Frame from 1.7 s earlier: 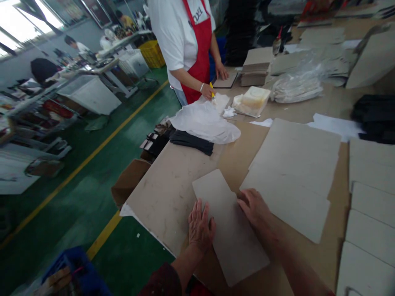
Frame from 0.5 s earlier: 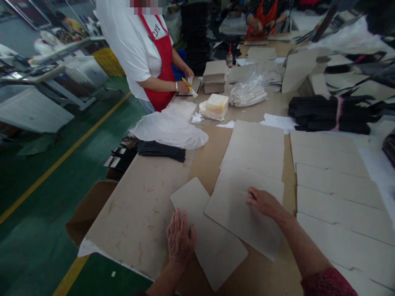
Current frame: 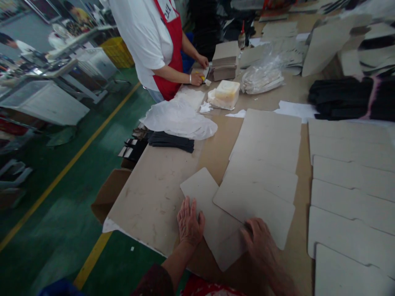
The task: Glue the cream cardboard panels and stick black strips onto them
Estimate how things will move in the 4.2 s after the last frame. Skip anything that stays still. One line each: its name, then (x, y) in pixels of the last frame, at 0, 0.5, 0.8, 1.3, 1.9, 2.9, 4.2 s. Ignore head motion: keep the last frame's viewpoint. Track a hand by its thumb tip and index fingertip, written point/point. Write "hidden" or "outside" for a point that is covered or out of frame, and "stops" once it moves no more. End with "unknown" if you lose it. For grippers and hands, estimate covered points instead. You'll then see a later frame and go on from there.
cream cardboard panel: (214, 222) (207, 214) (195, 218) (188, 219) (181, 212) (244, 228) (244, 224)
cream cardboard panel: hidden (201, 263) (201, 263) (196, 245) (187, 256) (178, 249) (229, 267)
left hand: (199, 213)/(195, 200) (196, 216)/(191, 202) (184, 232)/(181, 216) (178, 255)/(175, 233) (177, 248)/(162, 227) (166, 256)/(169, 243) (195, 256)/(194, 247)
right hand: (245, 228)/(246, 223) (230, 243)/(235, 238) (207, 247)/(208, 241) (203, 230)/(208, 222) (191, 236)/(193, 237) (274, 232)/(268, 226) (265, 278)/(264, 266)

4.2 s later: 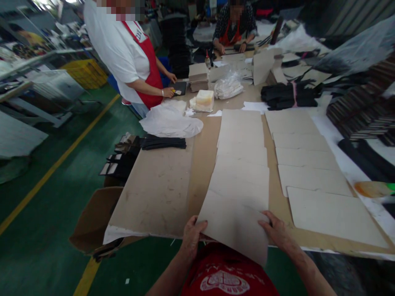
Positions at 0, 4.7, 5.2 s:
cream cardboard panel: (235, 224) (225, 206) (225, 206)
stack of cream and black panels: hidden (164, 225) (147, 232)
left hand: (206, 221)/(203, 219) (150, 214)/(163, 209) (143, 216)/(154, 210)
right hand: (261, 220)/(259, 216) (153, 226)/(154, 227) (179, 163)/(180, 168)

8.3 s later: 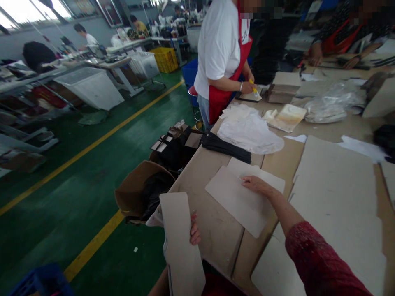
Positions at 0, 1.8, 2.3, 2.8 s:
cream panel with black backing: hidden (191, 264) (193, 257) (224, 235)
right hand: (245, 185)/(242, 188) (212, 262)/(193, 259) (216, 235)/(210, 239) (229, 216)/(229, 215)

